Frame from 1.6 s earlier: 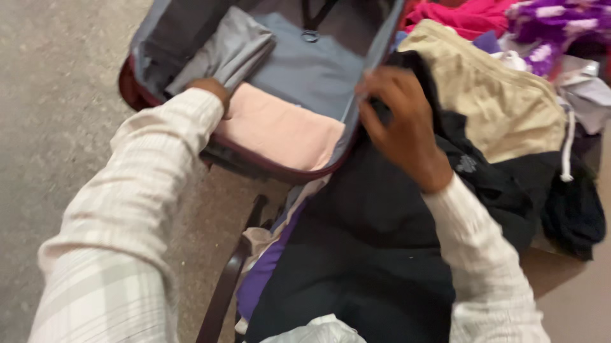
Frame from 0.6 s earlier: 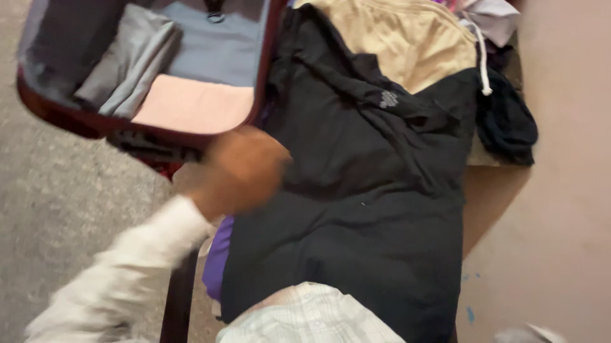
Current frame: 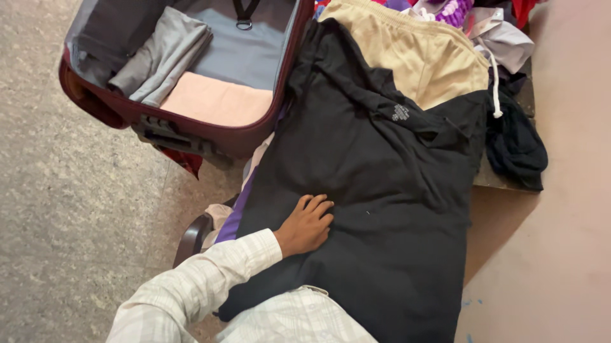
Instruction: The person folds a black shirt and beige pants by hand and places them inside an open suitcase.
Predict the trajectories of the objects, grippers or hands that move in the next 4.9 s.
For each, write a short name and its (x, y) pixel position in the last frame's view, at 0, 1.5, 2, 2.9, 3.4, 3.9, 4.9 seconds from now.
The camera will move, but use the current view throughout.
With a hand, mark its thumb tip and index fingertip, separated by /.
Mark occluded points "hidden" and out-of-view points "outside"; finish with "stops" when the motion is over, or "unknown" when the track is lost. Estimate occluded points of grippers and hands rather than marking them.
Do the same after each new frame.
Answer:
black V-neck T-shirt: (363, 191) (364, 174) (375, 177) (362, 177) (366, 174) (357, 170) (355, 180)
left hand: (326, 231)/(329, 218) (367, 17)/outside (447, 95)/(467, 65) (441, 110)/(461, 79) (426, 81)/(435, 73) (344, 37)/(342, 21) (348, 85)/(339, 70)
right hand: (465, 229)/(471, 206) (493, 52)/(503, 53) (498, 74)/(507, 70) (502, 132)/(517, 115) (402, 167)/(405, 153) (398, 166)/(400, 155) (401, 162)/(402, 154)

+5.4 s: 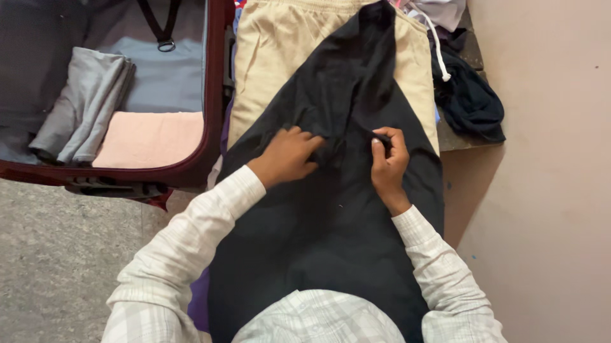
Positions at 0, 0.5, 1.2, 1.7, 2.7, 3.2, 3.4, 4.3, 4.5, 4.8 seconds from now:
left hand: (318, 165)/(318, 150) (304, 165)/(308, 138) (314, 167)/(301, 168) (327, 164)/(327, 152) (328, 178)/(326, 168) (329, 181)/(326, 168) (333, 186)/(332, 176) (337, 191)/(338, 184) (338, 192)/(339, 185) (340, 196)/(342, 189)
right hand: (376, 140)/(376, 134) (404, 129)/(404, 124) (403, 134)/(403, 132) (350, 165)/(352, 159) (337, 177)/(341, 174) (353, 137)/(346, 147) (348, 68)/(357, 69) (396, 36)/(400, 24) (382, 45)/(378, 23) (369, 60)/(377, 26)

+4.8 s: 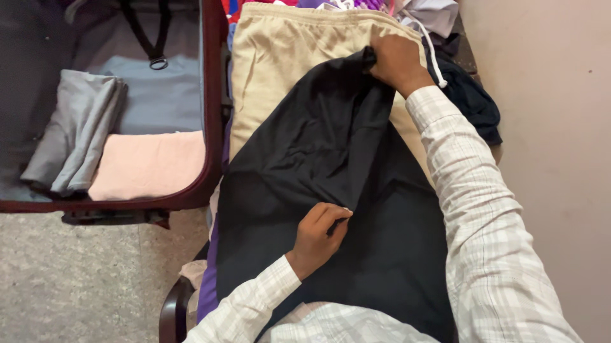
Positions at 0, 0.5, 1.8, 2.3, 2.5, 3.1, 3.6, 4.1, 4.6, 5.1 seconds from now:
black V-neck T-shirt: (336, 189) (349, 196) (364, 228) (355, 224) (349, 220) (347, 222) (342, 219) (346, 220) stops
left hand: (346, 218)/(348, 212) (320, 230)/(321, 230) (303, 269)/(310, 261) (270, 236)/(272, 228) (255, 216)/(256, 209) (254, 211)/(254, 203) (254, 214)/(254, 205) (254, 216)/(254, 208) (252, 217)/(253, 209) (259, 225)/(259, 216)
right hand: (368, 70)/(376, 35) (417, 50)/(420, 28) (454, 122)/(460, 116) (461, 84)/(455, 89) (428, 88)/(426, 85) (409, 84)/(428, 68) (375, 119)/(389, 111) (398, 137)/(374, 121) (395, 137)/(385, 128) (398, 150)/(389, 139)

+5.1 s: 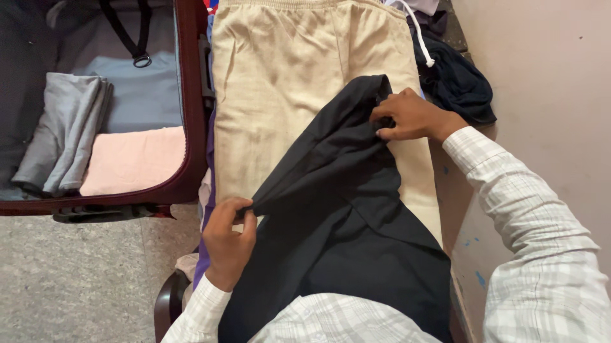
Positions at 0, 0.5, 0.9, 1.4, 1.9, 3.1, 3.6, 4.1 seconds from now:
black V-neck T-shirt: (336, 202) (333, 201) (334, 199) (330, 199) (332, 199) (335, 201) (338, 184) (337, 145)
left hand: (248, 209)/(246, 200) (243, 205)/(242, 196) (242, 204)/(241, 196) (240, 204)/(240, 196) (241, 205)/(240, 196) (238, 200)/(234, 192) (216, 141)/(213, 132) (231, 68)/(231, 63)
right hand: (382, 130)/(374, 120) (367, 94)/(362, 69) (353, 92)/(363, 90) (366, 74)/(365, 71) (351, 65)/(360, 65) (389, 123)/(383, 110) (483, 19)/(489, 5) unknown

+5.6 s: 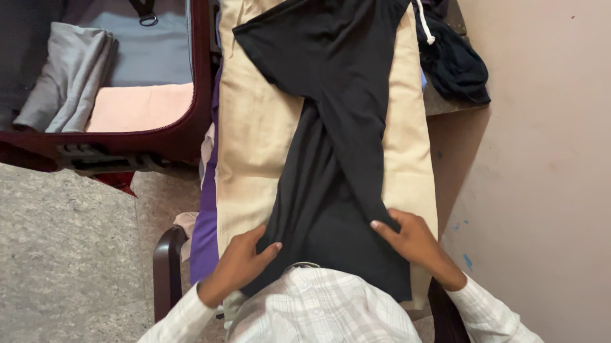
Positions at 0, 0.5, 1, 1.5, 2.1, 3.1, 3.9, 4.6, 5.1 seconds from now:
left hand: (279, 245)/(275, 230) (284, 253)/(286, 241) (277, 290)/(281, 280) (298, 269)/(289, 276) (317, 245)/(319, 260) (271, 284)/(274, 270) (284, 99)/(282, 115) (275, 73)/(255, 59) (237, 21)/(230, 14)
right hand: (374, 223)/(374, 216) (323, 270)/(317, 222) (339, 273)/(329, 226) (312, 300)/(298, 244) (323, 274)/(325, 256) (489, 270)/(489, 244) (335, 196)/(333, 179) (328, 200)/(326, 181) (327, 198)/(327, 178)

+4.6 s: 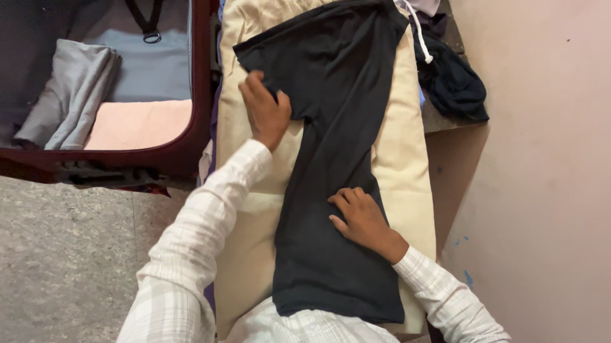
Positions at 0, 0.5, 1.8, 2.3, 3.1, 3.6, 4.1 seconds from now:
black V-neck T-shirt: (336, 157) (338, 156) (330, 143) (326, 142) (329, 137) (326, 139) (324, 136)
left hand: (279, 91)/(260, 77) (242, 37)/(235, 31) (292, 165)/(280, 170) (288, 187)/(285, 189) (289, 252)/(295, 245) (283, 290)/(287, 277) (269, 202)/(278, 193)
right hand: (331, 219)/(330, 200) (331, 217)/(330, 197) (365, 178)/(379, 178) (376, 192)/(381, 194) (392, 252)/(386, 246) (392, 293)/(384, 275) (417, 208)/(409, 217)

